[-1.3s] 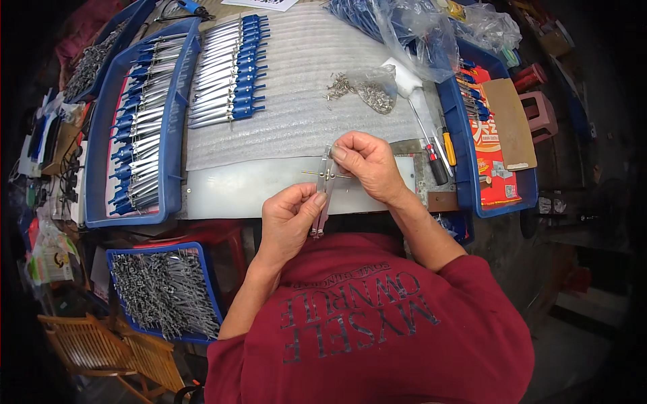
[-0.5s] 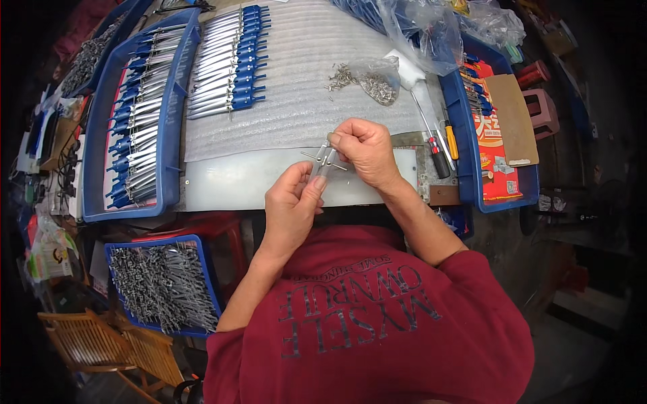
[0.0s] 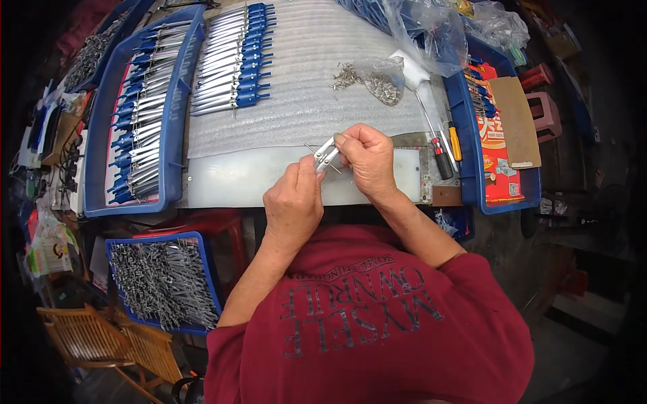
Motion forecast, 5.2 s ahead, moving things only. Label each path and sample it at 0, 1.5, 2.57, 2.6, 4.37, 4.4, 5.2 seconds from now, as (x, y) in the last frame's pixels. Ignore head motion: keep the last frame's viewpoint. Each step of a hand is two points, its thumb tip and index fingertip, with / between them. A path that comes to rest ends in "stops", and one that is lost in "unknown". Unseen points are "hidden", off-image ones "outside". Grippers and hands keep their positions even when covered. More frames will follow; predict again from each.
silver metal drafting compass: (319, 164) (326, 164) (327, 166) (327, 166) (334, 177) (334, 177) (339, 192)
left hand: (316, 174)/(312, 157) (325, 179)/(319, 160) (324, 181)/(317, 161) (324, 181)/(317, 161) (329, 189)/(325, 172) (329, 190)/(325, 173) (333, 203)/(328, 186)
right hand: (336, 138)/(337, 146) (336, 168)/(335, 167) (331, 169)/(330, 166) (333, 169)/(331, 166) (340, 169)/(341, 172) (339, 171)/(342, 174) (346, 184)/(350, 186)

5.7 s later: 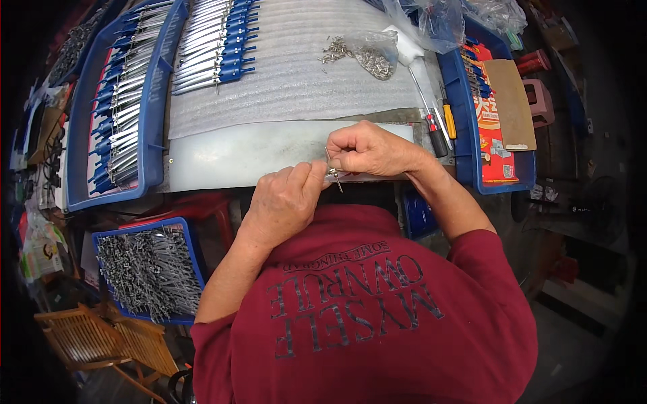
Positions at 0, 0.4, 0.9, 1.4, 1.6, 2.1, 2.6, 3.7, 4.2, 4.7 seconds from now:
silver metal drafting compass: (331, 173) (332, 173) (331, 163) (331, 169) (327, 161) (318, 157) (322, 162) (333, 178) stops
left hand: (324, 184)/(317, 171) (326, 183)/(319, 171) (322, 178)/(321, 161) (325, 180)/(319, 164) (319, 174)/(316, 159) (311, 170)/(310, 152) (315, 174)/(311, 155) (317, 188)/(321, 172) (318, 190)/(319, 173) (324, 185)/(319, 169)
right hand: (336, 166)/(346, 165) (338, 165)/(349, 165) (333, 155)/(336, 162) (332, 159)/(341, 159) (329, 145)/(335, 157) (351, 130)/(342, 140) (352, 137)/(344, 144) (341, 168)/(347, 169) (337, 169)/(345, 168) (335, 165)/(341, 165)

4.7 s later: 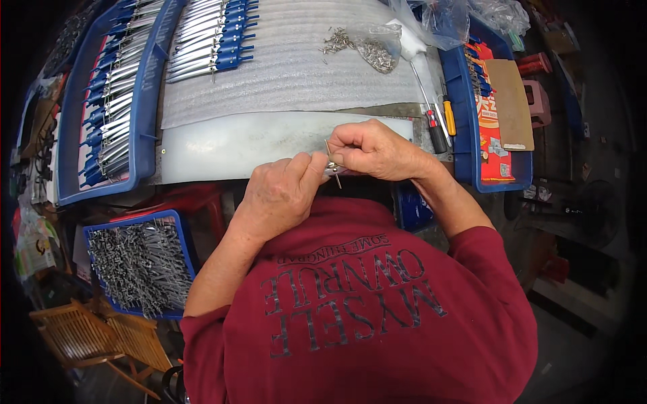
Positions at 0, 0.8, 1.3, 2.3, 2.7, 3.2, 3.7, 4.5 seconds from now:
silver metal drafting compass: (331, 168) (315, 154) (317, 153) (317, 135) (299, 120) stops
left hand: (322, 178)/(318, 162) (303, 168)/(307, 147) (308, 168)/(306, 150) (308, 146)/(310, 130) (292, 133)/(291, 121) (292, 134)/(290, 122) (296, 138)/(292, 121) (293, 133)/(291, 122)
right hand: (335, 158)/(340, 158) (346, 159)/(340, 138) (342, 143)/(341, 153) (337, 124)/(341, 137) (395, 52)/(393, 55) (414, 16)/(414, 15) (397, 13)/(400, 9) (411, 19)/(412, 21)

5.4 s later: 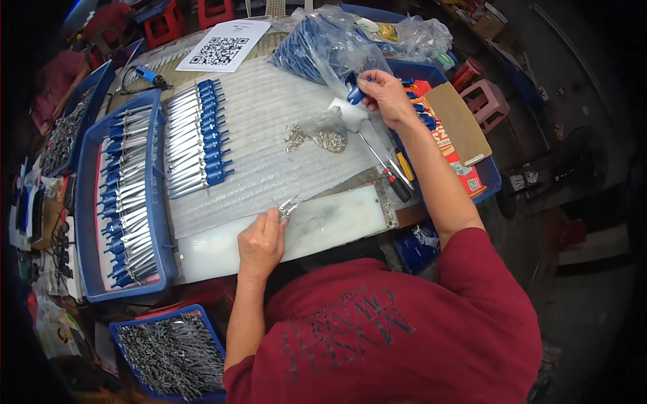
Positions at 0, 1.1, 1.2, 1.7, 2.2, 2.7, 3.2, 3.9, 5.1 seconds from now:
silver metal drafting compass: (283, 213) (302, 228) (302, 228) (302, 229) (302, 231) (306, 233) (308, 237) (314, 243) (311, 243)
blue plastic compass cap: (357, 94) (330, 197) (330, 197) (329, 198) (329, 206) (323, 218) (322, 224) (327, 235) (325, 233)
left hand: (280, 225)/(276, 213) (300, 238)/(293, 228) (300, 238)/(293, 228) (300, 238)/(293, 232) (301, 241)/(293, 234) (305, 242)/(297, 237) (307, 246)/(298, 239) (312, 253)/(304, 241) (309, 254)/(302, 241)
right hand: (357, 82)/(357, 81) (338, 176)/(336, 182) (339, 175)/(337, 183) (337, 177)/(339, 190) (333, 184)/(338, 199) (327, 197)/(332, 210) (328, 207)/(327, 212) (333, 244)/(322, 227) (333, 244)/(322, 223)

